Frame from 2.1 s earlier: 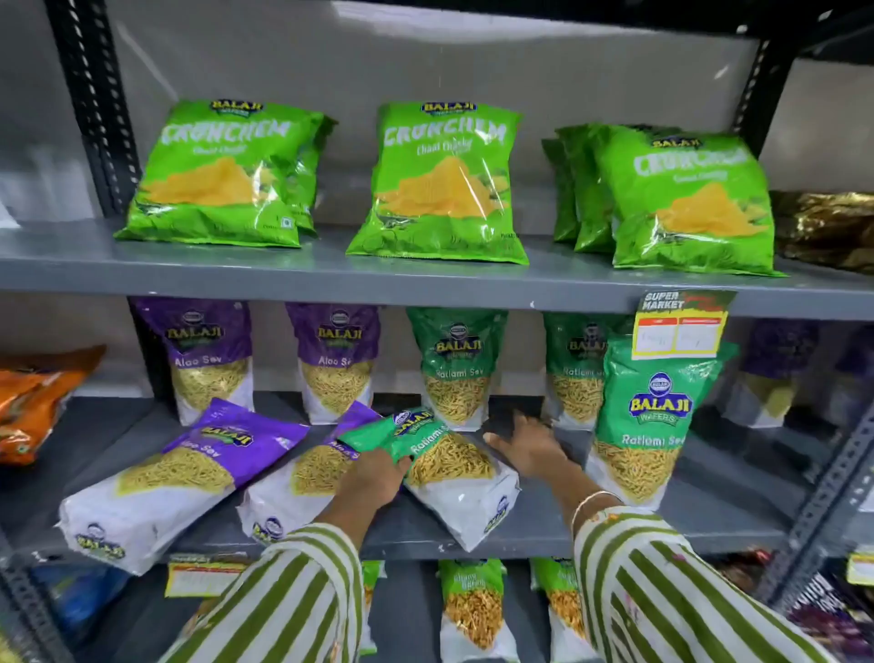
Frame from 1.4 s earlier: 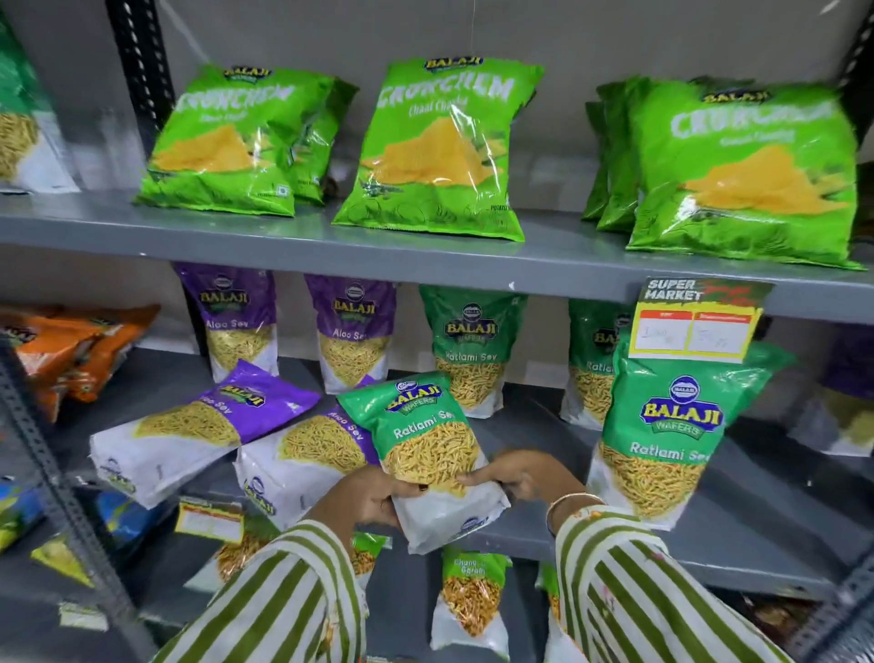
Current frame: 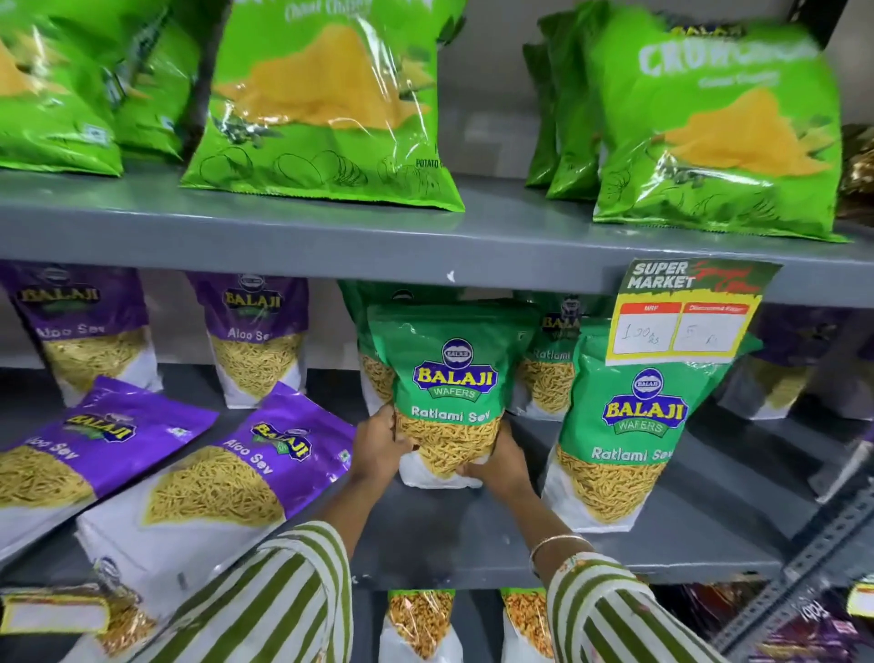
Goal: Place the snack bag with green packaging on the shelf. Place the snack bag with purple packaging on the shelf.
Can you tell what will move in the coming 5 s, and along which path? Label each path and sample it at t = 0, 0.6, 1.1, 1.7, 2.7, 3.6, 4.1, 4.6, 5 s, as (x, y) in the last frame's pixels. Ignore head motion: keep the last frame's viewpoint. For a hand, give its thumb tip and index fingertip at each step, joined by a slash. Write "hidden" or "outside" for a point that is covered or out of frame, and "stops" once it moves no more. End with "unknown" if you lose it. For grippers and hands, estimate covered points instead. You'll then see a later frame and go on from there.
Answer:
purple Aloo Sev bag: (225, 492) (257, 489) (203, 517) (209, 454) (258, 400) (194, 401) stops
purple Aloo Sev bag: (61, 468) (61, 468) (61, 468) (61, 468) (61, 468) (28, 491) (27, 442) (43, 409) (112, 389)
left hand: (410, 450)/(403, 423) (220, 467)/(194, 469) (151, 547)/(120, 572) (160, 569)/(154, 518) (234, 479)/(227, 434) outside outside outside (28, 482)/(23, 440)
right hand: (456, 471)/(489, 423) (383, 488)/(431, 499) (178, 544)/(203, 559) (202, 576)/(229, 498) (274, 476)/(324, 422) outside outside outside/(70, 445) (73, 482)/(137, 414)

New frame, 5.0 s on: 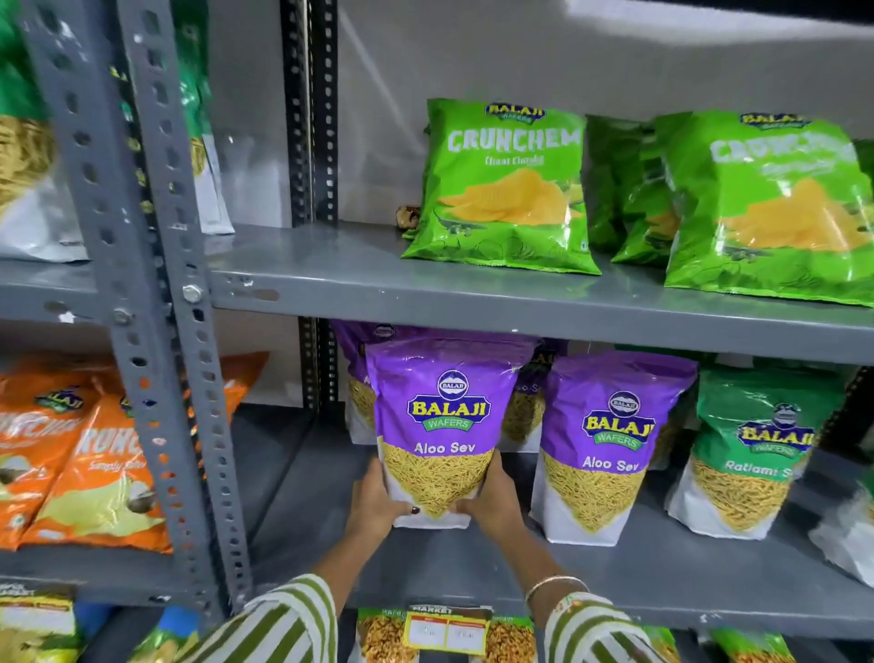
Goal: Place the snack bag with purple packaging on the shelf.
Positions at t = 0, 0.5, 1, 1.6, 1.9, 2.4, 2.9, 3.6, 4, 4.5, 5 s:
purple Aloo Sev bag: (608, 448) (608, 448) (608, 448) (608, 448) (608, 448) (608, 448) (608, 448) (598, 454) (589, 470) (579, 467) (557, 458)
purple Aloo Sev bag: (441, 431) (438, 430) (380, 461) (376, 460) (371, 454) (375, 448) (356, 453) stops
left hand: (418, 508)/(392, 471) (427, 517)/(398, 475) (365, 554)/(343, 509) (357, 555)/(333, 508) (358, 548)/(330, 500) (351, 551)/(328, 506) (381, 573)/(341, 526) (570, 541)/(540, 506) (562, 550)/(506, 510) (542, 540)/(499, 507) (533, 541)/(494, 507)
right hand: (454, 510)/(478, 454) (431, 511)/(467, 469) (378, 465)/(421, 429) (311, 374)/(320, 356) (337, 349)/(388, 356) (370, 542)/(406, 494) (512, 543)/(557, 526) (582, 539)/(587, 506) (587, 404)/(620, 386) (587, 370)/(619, 377) (567, 536)/(575, 495)

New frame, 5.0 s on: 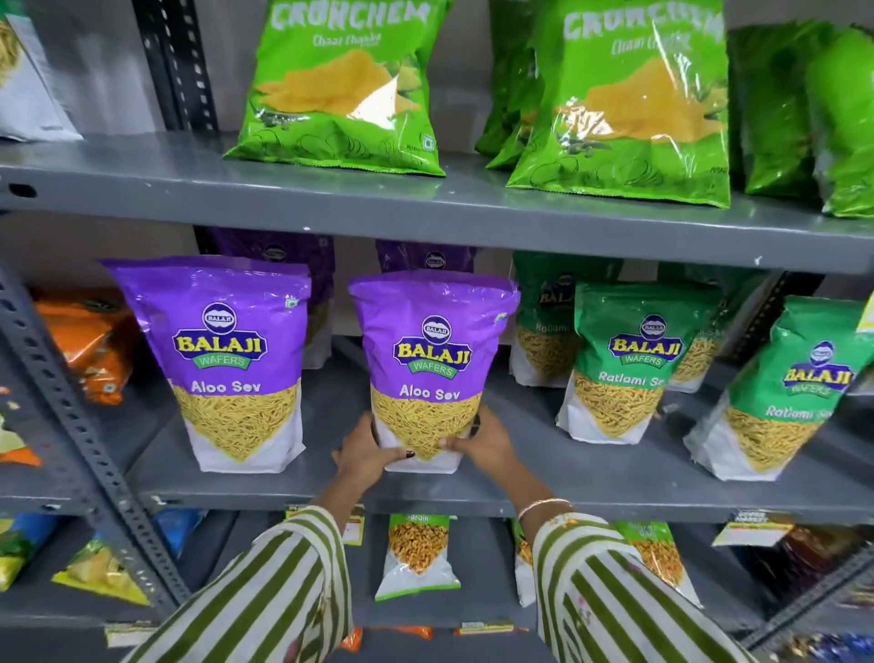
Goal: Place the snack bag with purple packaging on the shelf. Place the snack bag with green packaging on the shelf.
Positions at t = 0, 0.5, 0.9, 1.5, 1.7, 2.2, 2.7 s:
green Ratlami Sev bag: (632, 365) (632, 365) (618, 365) (621, 398) (631, 399) (620, 392) (599, 390)
left hand: (411, 453)/(382, 423) (450, 465)/(412, 432) (623, 432)/(571, 396) (601, 458)/(569, 437) (631, 465)/(564, 439) (589, 459)/(546, 439) (584, 463)/(549, 442)
right hand: (440, 447)/(461, 412) (538, 454)/(562, 447) (625, 432)/(639, 409) (644, 431)/(648, 390) (644, 320)/(665, 299) (596, 306)/(600, 292) (613, 473)/(618, 435)

